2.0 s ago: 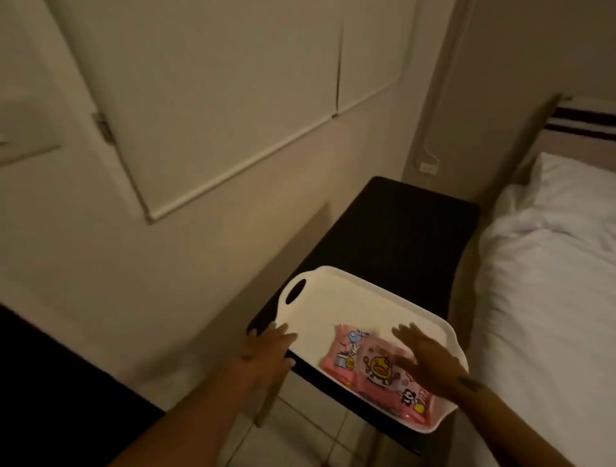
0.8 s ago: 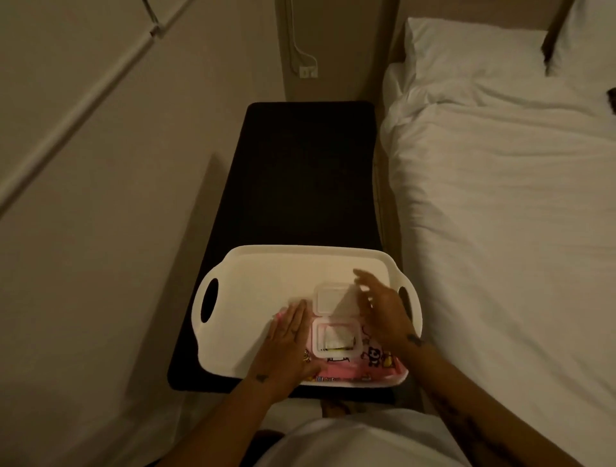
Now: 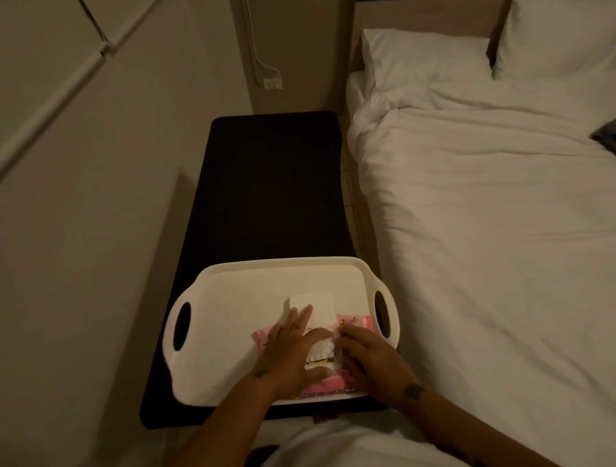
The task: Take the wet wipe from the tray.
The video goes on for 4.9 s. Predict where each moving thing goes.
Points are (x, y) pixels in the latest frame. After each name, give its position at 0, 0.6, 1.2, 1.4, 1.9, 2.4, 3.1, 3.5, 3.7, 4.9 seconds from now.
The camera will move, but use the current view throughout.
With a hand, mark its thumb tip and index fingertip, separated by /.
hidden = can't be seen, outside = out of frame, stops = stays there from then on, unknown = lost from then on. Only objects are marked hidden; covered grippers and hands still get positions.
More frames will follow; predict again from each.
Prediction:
white wet wipe: hidden hidden (342, 311) (325, 318) (276, 324) (270, 325) (294, 332) (293, 323) (299, 312) (308, 317)
left hand: (329, 366)/(332, 330) (320, 354)/(318, 332) (318, 368)/(320, 352) (308, 333)/(307, 316) (268, 325)/(263, 308) (258, 323)/(256, 306) (287, 346)/(284, 310) (287, 324)/(277, 303) (280, 317)/(277, 308) (283, 305)/(292, 294)
right hand: (343, 356)/(337, 339) (328, 347)/(327, 338) (361, 304)/(358, 309) (348, 311)/(346, 315) (314, 303)/(314, 287) (325, 374)/(315, 358) (317, 334)/(310, 323) (303, 318)/(303, 320) (316, 298)/(313, 307) (329, 293)/(328, 302)

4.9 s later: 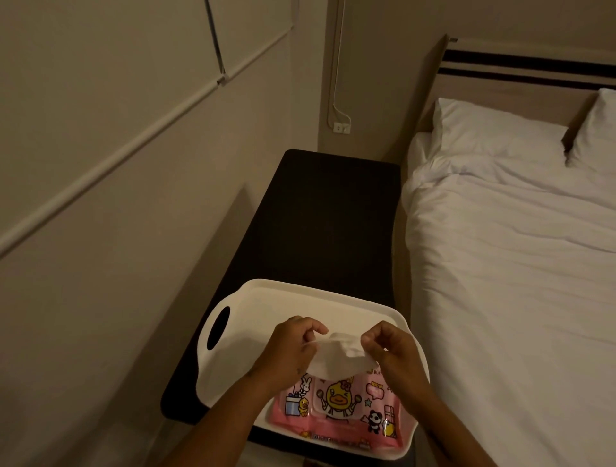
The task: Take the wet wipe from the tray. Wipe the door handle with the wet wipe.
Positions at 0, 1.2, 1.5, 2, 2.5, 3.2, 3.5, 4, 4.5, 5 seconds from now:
white wet wipe: (339, 356) (334, 340) (345, 341) (306, 330) (51, 397) hidden hidden hidden hidden hidden
left hand: (317, 336)/(328, 328) (339, 345)/(327, 314) (338, 338)/(329, 341) (307, 306)/(302, 289) (42, 384)/outside unknown
right hand: (364, 338)/(362, 347) (362, 316)/(356, 331) (376, 309)/(364, 313) (310, 328)/(310, 297) (102, 344)/(74, 360) unknown

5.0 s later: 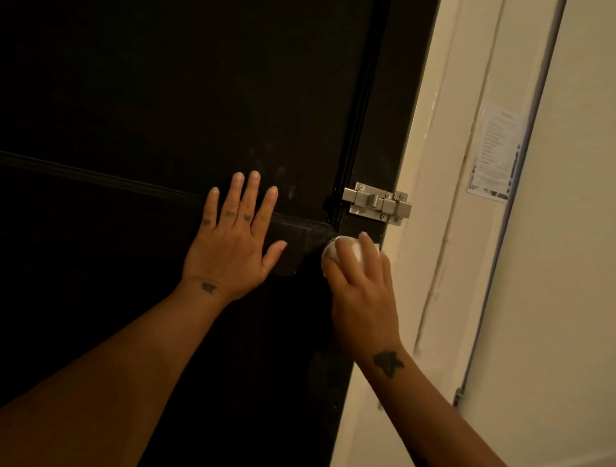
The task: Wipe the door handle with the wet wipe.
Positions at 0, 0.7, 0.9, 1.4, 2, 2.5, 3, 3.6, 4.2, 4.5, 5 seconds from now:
white wet wipe: (352, 251) (352, 245) (343, 248) (349, 249) (371, 287) (369, 285) (366, 282) (360, 282) (358, 283) (366, 262) (349, 265)
right hand: (323, 290)/(328, 260) (343, 268)/(342, 240) (335, 266)/(331, 239) (356, 253)/(348, 227) (373, 278)/(381, 244) (360, 308)/(376, 269) (355, 311)/(362, 276) (352, 306)/(354, 284) (344, 298)/(355, 295) (368, 276)/(367, 255) (332, 294)/(333, 270)

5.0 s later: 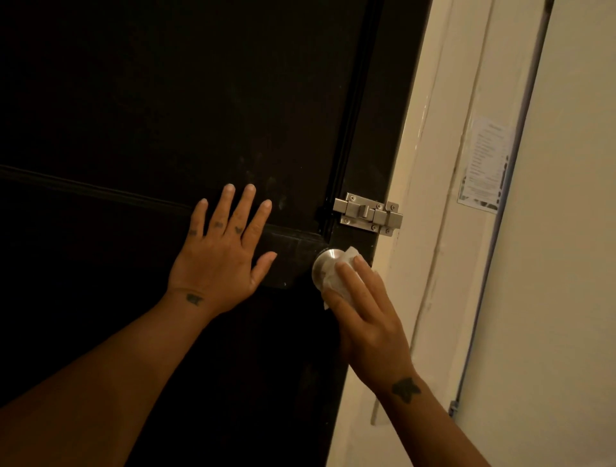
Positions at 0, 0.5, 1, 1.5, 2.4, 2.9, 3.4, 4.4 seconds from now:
white wet wipe: (340, 276) (380, 294) (373, 303) (371, 279) (355, 284) (356, 270) (348, 263) (354, 269)
right hand: (322, 306)/(323, 281) (377, 272)/(371, 263) (377, 286)/(364, 264) (363, 283)/(354, 267) (348, 309)/(345, 284) (353, 259)/(354, 253) (318, 270)/(329, 254) (356, 263)/(350, 249)

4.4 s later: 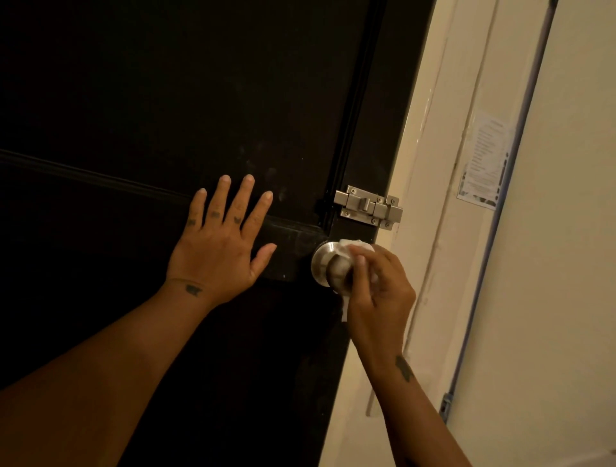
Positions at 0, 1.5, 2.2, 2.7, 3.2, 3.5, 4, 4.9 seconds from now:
white wet wipe: (354, 262) (349, 320) (317, 287) (325, 274) (359, 251) (391, 264) (378, 295) (372, 288)
right hand: (356, 257)/(351, 243) (348, 315)/(351, 303) (318, 268)/(316, 275) (309, 288)/(320, 263) (350, 250)/(346, 228) (392, 259)/(375, 245) (373, 282)/(364, 268) (373, 296)/(362, 276)

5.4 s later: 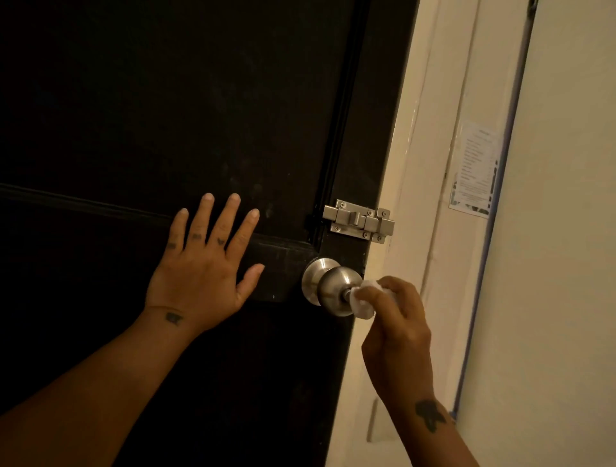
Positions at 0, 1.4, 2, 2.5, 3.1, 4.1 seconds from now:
white wet wipe: (364, 299) (365, 319) (357, 324) (345, 335) (316, 280) (317, 309)
right hand: (366, 301)/(357, 293) (363, 294)/(359, 284) (366, 287)/(355, 276) (349, 317)/(357, 295) (317, 294)/(318, 282) (316, 325)/(309, 307)

